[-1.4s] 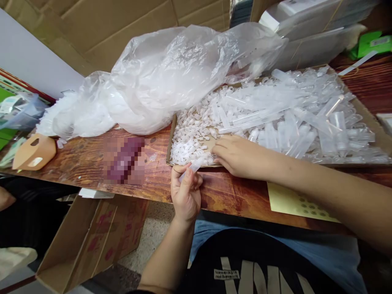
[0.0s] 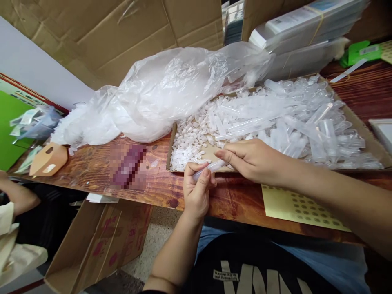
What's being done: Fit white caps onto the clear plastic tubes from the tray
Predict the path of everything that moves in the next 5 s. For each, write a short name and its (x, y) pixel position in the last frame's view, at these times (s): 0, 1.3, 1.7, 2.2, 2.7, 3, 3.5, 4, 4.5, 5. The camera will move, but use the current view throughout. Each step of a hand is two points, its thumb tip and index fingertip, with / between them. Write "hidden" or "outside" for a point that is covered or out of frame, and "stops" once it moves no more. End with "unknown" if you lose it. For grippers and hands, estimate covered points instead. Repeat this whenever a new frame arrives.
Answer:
clear plastic tube: (211, 168) (273, 77) (252, 91) (252, 91) (252, 91) (252, 91) hidden hidden hidden hidden
clear plastic tube: hidden hidden hidden hidden hidden (190, 118) (187, 120) (218, 135) (216, 135) (215, 142)
left hand: (208, 168)/(204, 168) (197, 133)/(200, 130) (204, 134)/(209, 132) (217, 127)/(213, 113) unknown
right hand: (218, 155)/(227, 166) (283, 73)/(286, 75) (257, 97)/(258, 90) (245, 248)/(232, 235) unknown

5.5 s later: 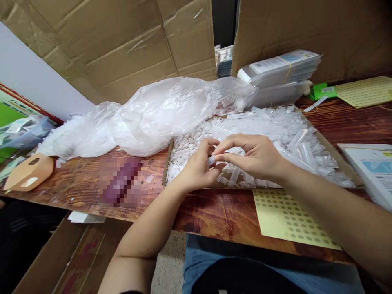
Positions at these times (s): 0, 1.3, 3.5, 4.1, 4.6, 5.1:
clear plastic tube: (212, 160) (198, 153) (212, 156) (250, 116) (240, 120) hidden
clear plastic tube: hidden hidden (195, 148) (192, 141) (180, 136) (178, 135)
left hand: (222, 167)/(218, 151) (202, 142)/(190, 161) (214, 146)/(196, 157) (207, 138)/(194, 143) (185, 129)/(187, 138) (190, 127)/(186, 136)
right hand: (216, 156)/(216, 159) (207, 157)/(219, 159) (211, 160)/(214, 162) (248, 121)/(257, 124) (235, 134)/(234, 126) unknown

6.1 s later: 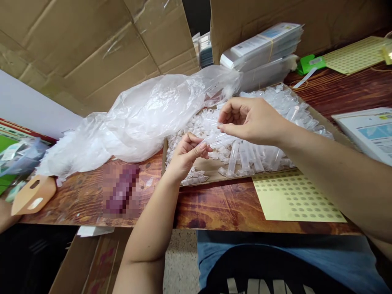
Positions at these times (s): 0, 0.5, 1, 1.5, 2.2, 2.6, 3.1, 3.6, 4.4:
clear plastic tube: (201, 146) (202, 141) (205, 139) (186, 139) (198, 144) (204, 146) (206, 143) (210, 142) (240, 104)
small white cap: (220, 126) (216, 125) (212, 133) hidden hidden hidden hidden hidden hidden
left hand: (209, 145)/(200, 145) (207, 142)/(204, 143) (206, 144)/(201, 145) (192, 137)/(188, 137) (202, 141)/(193, 148) (211, 147)/(203, 149) (212, 146)/(199, 150) (216, 148)/(203, 149) (210, 153)/(213, 148)
right hand: (219, 130)/(219, 126) (213, 133)/(218, 126) (208, 131)/(213, 133) (208, 148)/(214, 152) (215, 139)/(220, 132) (207, 142)/(208, 127) (205, 140)/(220, 146) (206, 141)/(224, 147) (243, 107)/(249, 102)

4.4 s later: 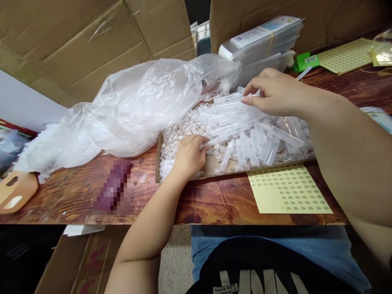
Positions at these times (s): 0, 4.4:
left hand: (205, 148)/(208, 144) (179, 117)/(177, 120)
right hand: (239, 103)/(245, 97) (204, 98)/(212, 99)

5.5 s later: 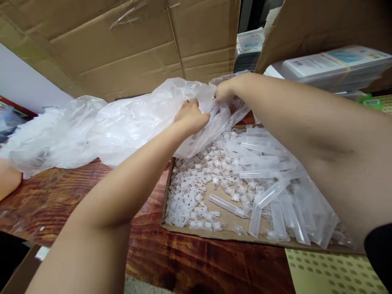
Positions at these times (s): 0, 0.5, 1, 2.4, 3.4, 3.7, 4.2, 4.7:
large translucent plastic bag: (164, 119) (164, 121) (176, 116) (172, 128) stops
bunch of clear plastic tubes: hidden hidden hidden (188, 171) (209, 189) (211, 194) (217, 195) (223, 207)
small white cap: hidden hidden hidden hidden (231, 184) (242, 190) (240, 207) (243, 212)

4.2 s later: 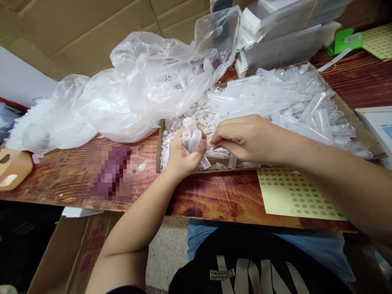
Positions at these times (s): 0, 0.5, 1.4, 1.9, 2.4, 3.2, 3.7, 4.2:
bunch of clear plastic tubes: (192, 137) (197, 144) (177, 132) (178, 132) (183, 140) (184, 140) (171, 131) (154, 130)
small white cap: hidden hidden hidden (205, 136) (200, 142) (205, 141) (201, 154) (200, 155)
left hand: (209, 143)/(201, 141) (207, 149)/(206, 147) (197, 134)/(185, 133) (199, 135)/(187, 134) (204, 139)/(192, 139) (204, 142)/(196, 140) (189, 131)/(183, 131) (175, 121)/(168, 125)
right hand: (218, 143)/(214, 151) (216, 147)/(224, 156) (217, 145)/(216, 149) (208, 138)/(204, 137) (199, 143)/(214, 153) (205, 145)/(208, 150) (205, 158)/(210, 166) (199, 158)/(202, 162)

